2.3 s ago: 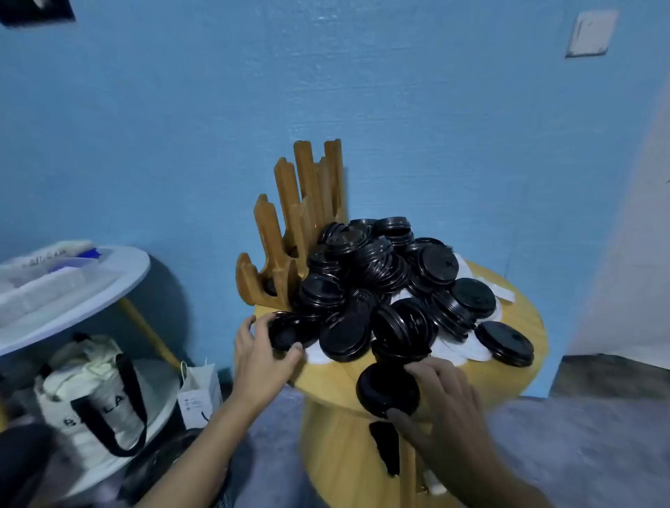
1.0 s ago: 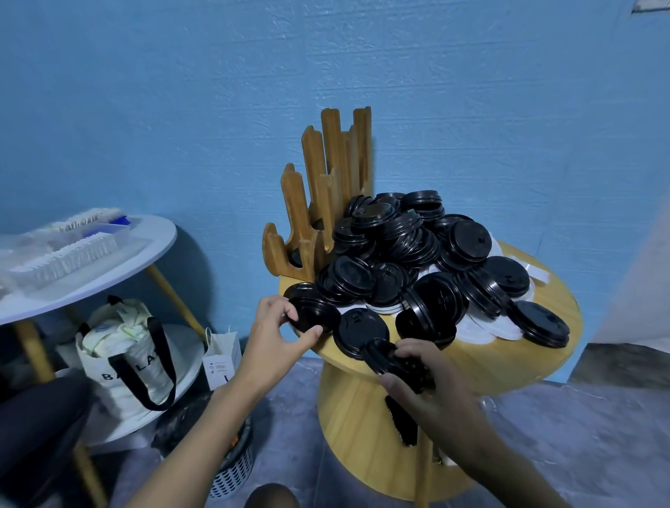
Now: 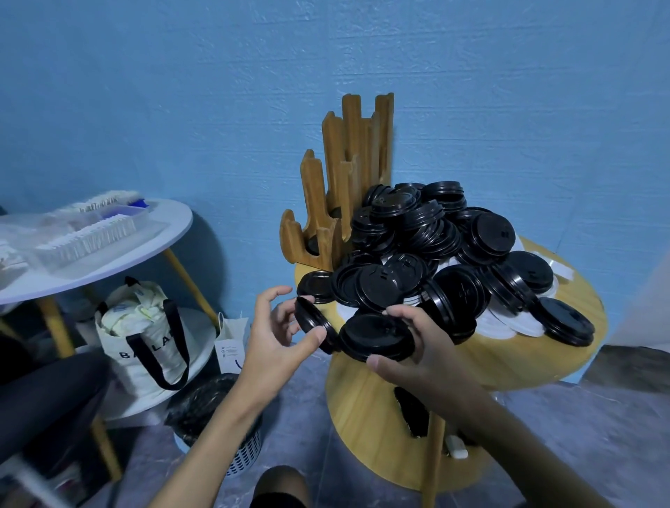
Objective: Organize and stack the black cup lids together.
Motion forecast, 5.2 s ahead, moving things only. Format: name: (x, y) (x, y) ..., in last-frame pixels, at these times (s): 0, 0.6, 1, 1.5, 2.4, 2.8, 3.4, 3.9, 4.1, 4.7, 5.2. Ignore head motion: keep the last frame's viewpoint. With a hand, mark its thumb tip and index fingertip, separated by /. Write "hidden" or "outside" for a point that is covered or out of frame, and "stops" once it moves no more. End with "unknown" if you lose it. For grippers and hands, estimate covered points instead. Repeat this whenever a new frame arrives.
stack of black cup lids: (316, 324) (345, 343) (323, 320) (322, 314) (332, 319) (336, 319) (331, 320) (321, 312) (315, 310) (322, 311) (327, 313)
black cup lid: (378, 286) (378, 286) (363, 285) (365, 274) hidden hidden hidden hidden hidden hidden hidden
left hand: (324, 332)/(296, 291) (373, 348)/(367, 313) (343, 314)/(335, 296) (342, 306)/(333, 289) (364, 312)/(346, 289) (366, 314)/(350, 292) (359, 312)/(345, 287) (347, 301)/(333, 286) (340, 295)/(328, 280) (351, 303)/(334, 286) (351, 308)/(336, 288)
right hand: (367, 364)/(379, 316) (341, 402)/(356, 314) (348, 304)/(361, 253) (353, 294)/(365, 241) (393, 318)/(398, 295) (434, 300)/(432, 304) (357, 337)/(347, 349) (360, 288)/(356, 286) (365, 288)/(358, 285) (376, 320)/(371, 308) (357, 327)/(374, 284)

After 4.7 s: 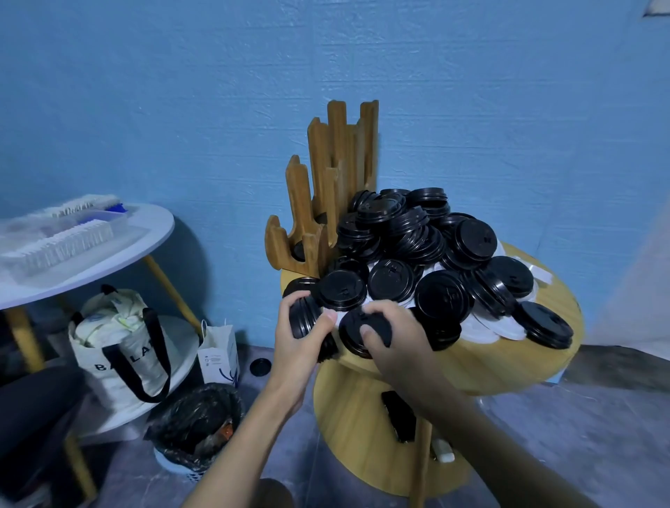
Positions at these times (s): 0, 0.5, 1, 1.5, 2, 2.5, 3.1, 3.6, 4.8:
stack of black cup lids: (308, 319) (313, 322) (315, 324) (313, 321) (298, 320) (302, 312) (298, 316) (292, 312) (260, 324)
few nested black lids: (364, 331) (363, 325) (375, 309) (343, 300) hidden hidden hidden hidden hidden
black cup lid: (301, 289) (301, 289) (301, 289) (301, 289) (301, 289) (301, 289) (301, 289) (301, 289) (286, 279)
left hand: (337, 311)/(320, 293) (338, 316)/(322, 296) (343, 314)/(328, 293) (339, 312)/(327, 293) (328, 313)/(309, 294) (325, 309)/(307, 290) (319, 303)/(305, 290) (317, 304)/(301, 290) (279, 312)/(263, 300)
right hand: (363, 327)/(358, 315) (344, 334)/(361, 291) (367, 304)/(383, 272) (349, 332)/(346, 324) (347, 312)/(337, 295) (323, 298)/(336, 259) (324, 304)/(345, 289) (315, 327)/(295, 338) (273, 292)/(282, 250)

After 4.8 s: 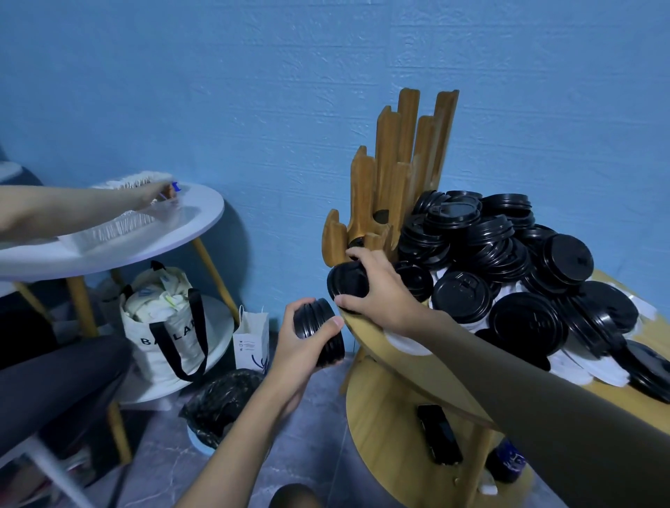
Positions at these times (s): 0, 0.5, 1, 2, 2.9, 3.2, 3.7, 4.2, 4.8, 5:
stack of black cup lids: (318, 328) (369, 327) (461, 357) (477, 347) (474, 355) (477, 356) (471, 347) (390, 327) (444, 356) (457, 362)
black cup lid: (349, 282) (428, 308) hidden hidden hidden hidden hidden hidden hidden hidden
few nested black lids: (585, 327) (585, 327) (585, 327) (577, 323) (537, 375) hidden hidden hidden hidden hidden
black cup lid: hidden hidden hidden hidden (596, 332) (596, 332) (596, 332) (596, 332) (572, 322) (576, 320)
left hand: (341, 318)/(323, 303) (396, 315)/(374, 298) (497, 361)/(458, 319) (509, 354)/(479, 318) (510, 367)/(480, 324) (513, 363)/(477, 322) (521, 373)/(460, 312) (422, 352)/(382, 302) (473, 397)/(453, 328) (482, 400)/(468, 333)
right hand: (334, 295)/(346, 250) (428, 314)/(432, 308) (488, 412)/(457, 373) (573, 322)/(594, 318) (544, 373)/(524, 367) (521, 368)/(482, 366) (480, 429)/(469, 372) (446, 391)/(427, 348) (542, 323)/(554, 297) (551, 315)/(569, 306)

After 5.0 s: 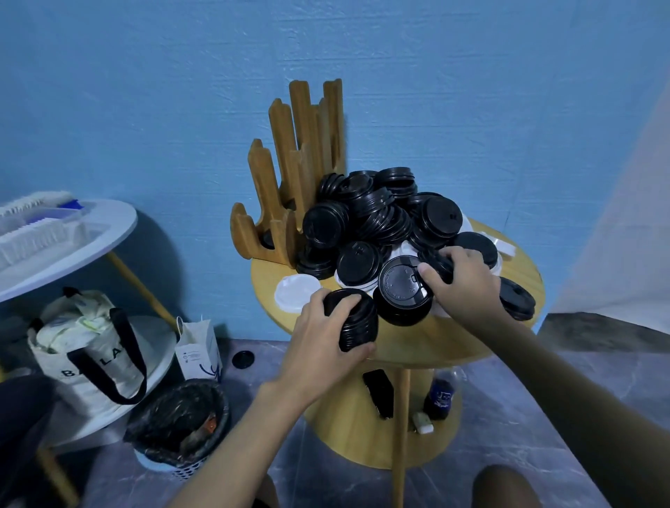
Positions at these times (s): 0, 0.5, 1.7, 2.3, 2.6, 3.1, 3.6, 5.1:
black cup lid: (404, 281) (404, 281) (403, 281) (402, 287) (399, 270) (348, 301) hidden hidden
few nested black lids: hidden hidden hidden hidden hidden (412, 289) (404, 296) (399, 304)
left hand: (374, 345)/(358, 292) (366, 322)/(358, 296) (368, 330)/(343, 291) (367, 330)/(342, 290) (367, 330)/(341, 290) (368, 331)/(326, 275) (367, 330)/(344, 292) (367, 332)/(343, 291)
right hand: (421, 264)/(438, 255) (418, 262)/(433, 252) (393, 311)/(395, 274) (398, 305)/(394, 265) (390, 287)/(398, 258) (341, 310)/(338, 289) (394, 300)/(402, 284) (386, 298)/(390, 297)

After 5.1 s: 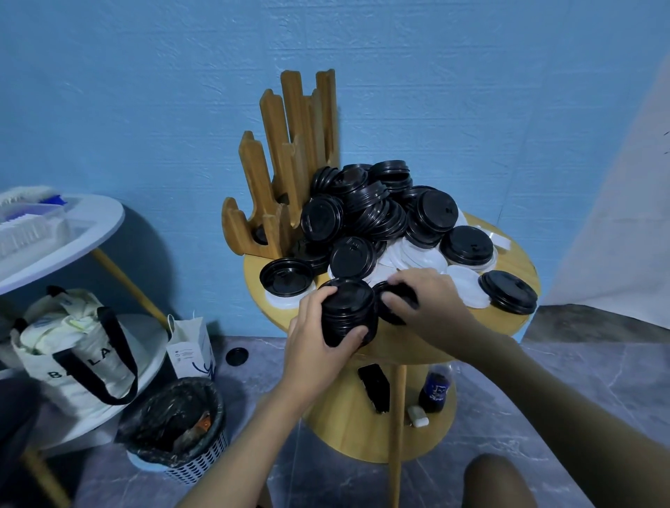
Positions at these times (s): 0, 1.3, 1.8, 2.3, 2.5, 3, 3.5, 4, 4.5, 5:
stack of black cup lids: (349, 311) (349, 313) (349, 312) (345, 314) (347, 311) (349, 311) (355, 315) (376, 313) (383, 311) (381, 310)
few nested black lids: (397, 300) (404, 312) (399, 281) (346, 295) hidden hidden hidden hidden hidden hidden
black cup lid: hidden hidden (402, 323) (402, 323) (402, 323) (412, 296) (356, 294) hidden hidden hidden
few nested black lids: (508, 291) (508, 291) (508, 291) (508, 291) (508, 291) (508, 291) (508, 291) (508, 291) (506, 286) (421, 268)
left hand: (364, 329)/(339, 287) (364, 329)/(336, 287) (364, 329)/(333, 281) (363, 330)/(325, 275) (364, 330)/(340, 288) (365, 328)/(340, 283) (379, 331)/(317, 270) (393, 335)/(366, 286) (396, 332)/(370, 283) (402, 331)/(358, 270)
right hand: (382, 293)/(387, 292) (392, 327)/(413, 308) (388, 299)/(405, 277) (336, 314)/(333, 287) (370, 297)/(372, 276) (398, 309)/(414, 294) (348, 309)/(343, 294) (437, 280)/(442, 265) (483, 286)/(494, 278) (403, 284)/(408, 264)

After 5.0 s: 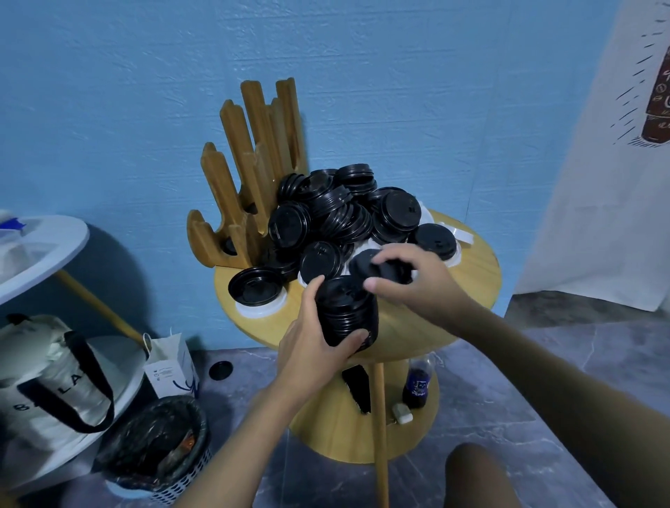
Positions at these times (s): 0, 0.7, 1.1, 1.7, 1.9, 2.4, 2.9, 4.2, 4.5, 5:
few nested black lids: (256, 286) (256, 286) (259, 287) (315, 264) (334, 276) hidden hidden hidden hidden hidden
black cup lid: (401, 209) (401, 209) (401, 209) (401, 209) (401, 209) (401, 209) (401, 208) (340, 285) hidden hidden
left hand: (369, 331)/(323, 274) (337, 342)/(310, 281) (273, 304)/(264, 294) (291, 263)/(307, 263) (309, 274)/(317, 291) (357, 307)/(344, 278) (360, 305)/(323, 270) (360, 311)/(314, 267) (361, 311)/(341, 277) (364, 311)/(342, 277)
right hand: (366, 284)/(370, 265) (326, 326)/(330, 286) (324, 327)/(338, 286) (321, 327)/(366, 256) (324, 328)/(357, 255) (335, 329)/(345, 275) (384, 220)/(404, 193) (334, 296)/(326, 280) (353, 271)/(352, 263) (417, 249)/(433, 229)

